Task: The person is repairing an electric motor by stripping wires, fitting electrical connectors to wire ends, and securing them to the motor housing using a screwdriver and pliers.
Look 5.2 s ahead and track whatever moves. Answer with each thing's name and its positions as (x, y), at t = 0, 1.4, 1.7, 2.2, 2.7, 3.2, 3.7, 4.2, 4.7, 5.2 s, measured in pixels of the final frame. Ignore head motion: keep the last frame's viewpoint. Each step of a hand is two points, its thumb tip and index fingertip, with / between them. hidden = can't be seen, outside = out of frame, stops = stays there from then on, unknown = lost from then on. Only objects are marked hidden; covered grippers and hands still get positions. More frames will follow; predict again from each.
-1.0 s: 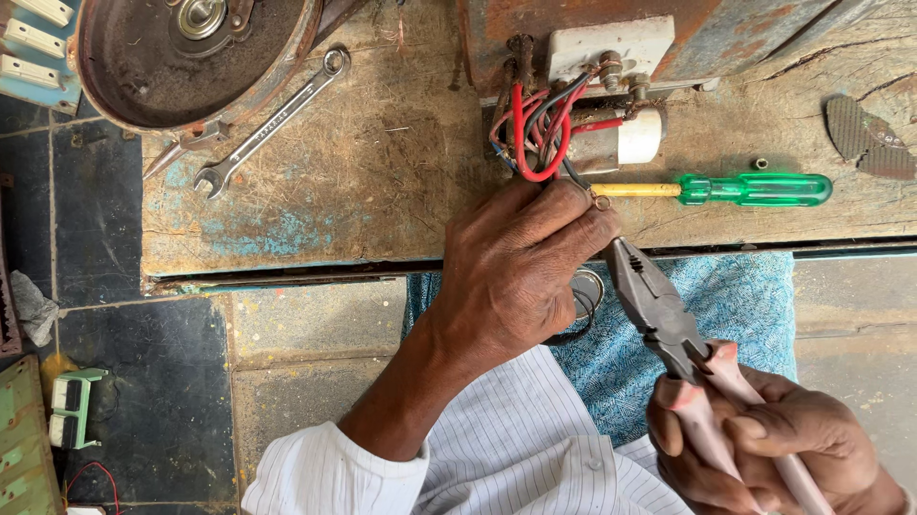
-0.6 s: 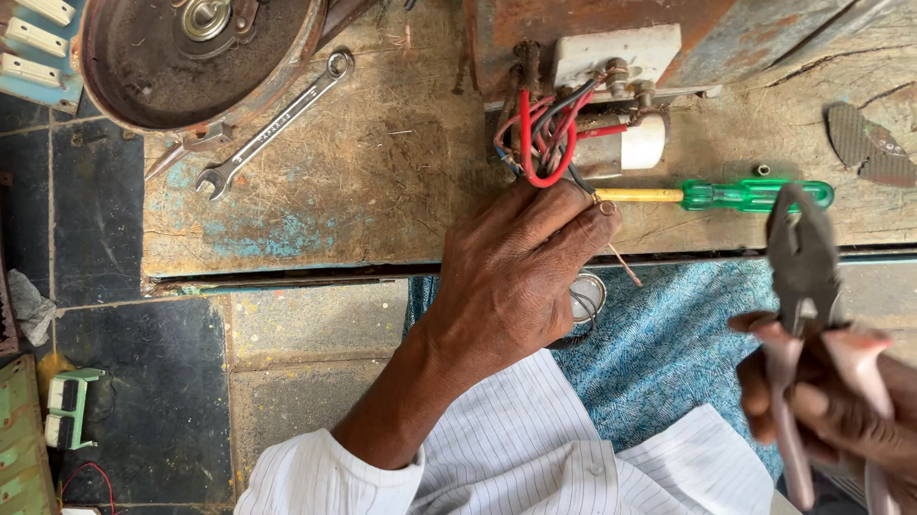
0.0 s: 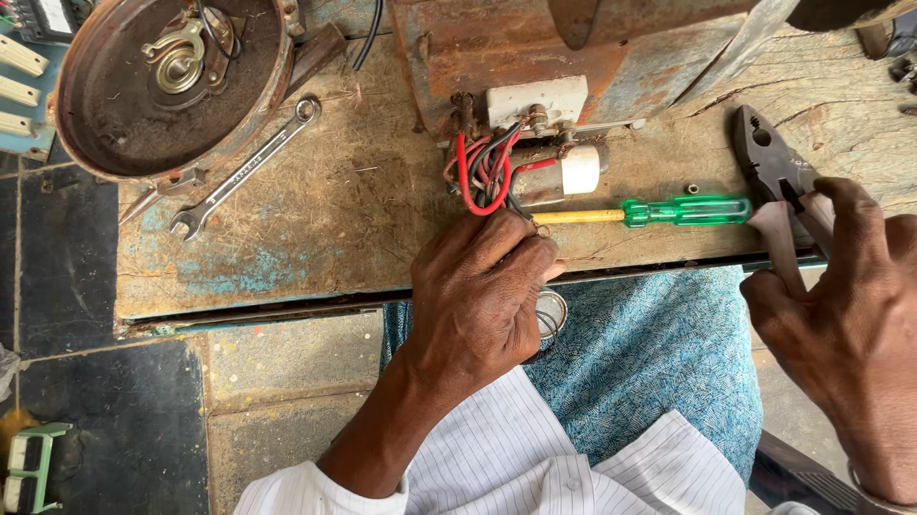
pliers with pink handles: (789, 202) (765, 178) stops
green-handled screwdriver with yellow shaft: (638, 213) (638, 213) (638, 213) (647, 211) (639, 220) (653, 281) (587, 313) (579, 281) (584, 295) (565, 279)
left hand: (540, 266)/(546, 256) (526, 273)/(550, 244) (528, 274)/(550, 247) (537, 270)/(554, 244) (552, 271)/(551, 251) (556, 267)/(554, 252) (546, 257)/(556, 247) (547, 267)/(551, 256) (539, 268)/(563, 239) (536, 274)/(558, 240)
right hand: (764, 269)/(821, 188) (642, 264)/(620, 279) (589, 268)/(593, 282) (603, 241)/(616, 209) (640, 222)/(652, 216) (639, 297)/(650, 279) (584, 335)/(581, 307) (582, 288)/(565, 276) (592, 268)/(563, 290) (583, 274)/(552, 302)

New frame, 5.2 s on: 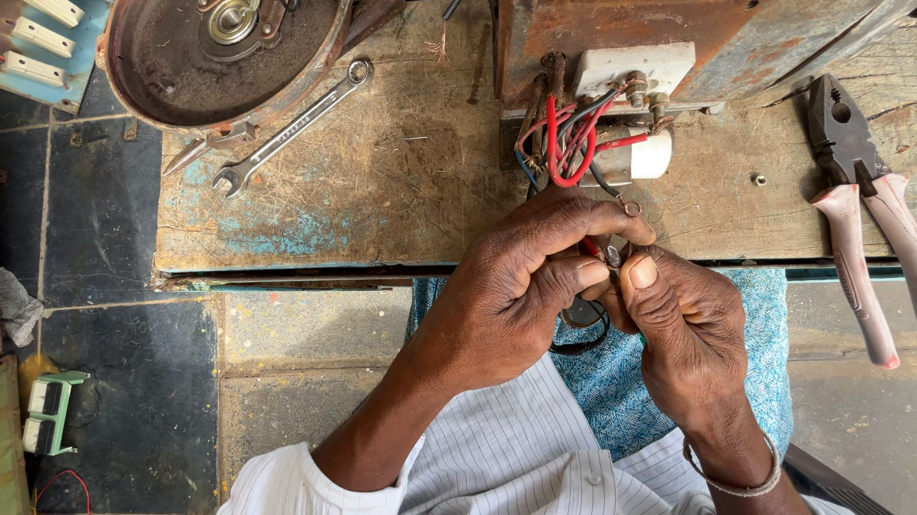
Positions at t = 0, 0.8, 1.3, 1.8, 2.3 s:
green-handled screwdriver with yellow shaft: (619, 275) (628, 284) (623, 268) (630, 298) (622, 289)
left hand: (606, 266)/(629, 232) (597, 249)/(610, 232) (604, 250)/(596, 249) (592, 247)/(611, 246) (611, 261)/(601, 267)
right hand: (643, 271)/(599, 297) (644, 258)/(615, 270) (634, 266)/(637, 235) (647, 260)/(632, 236) (638, 258)/(622, 237)

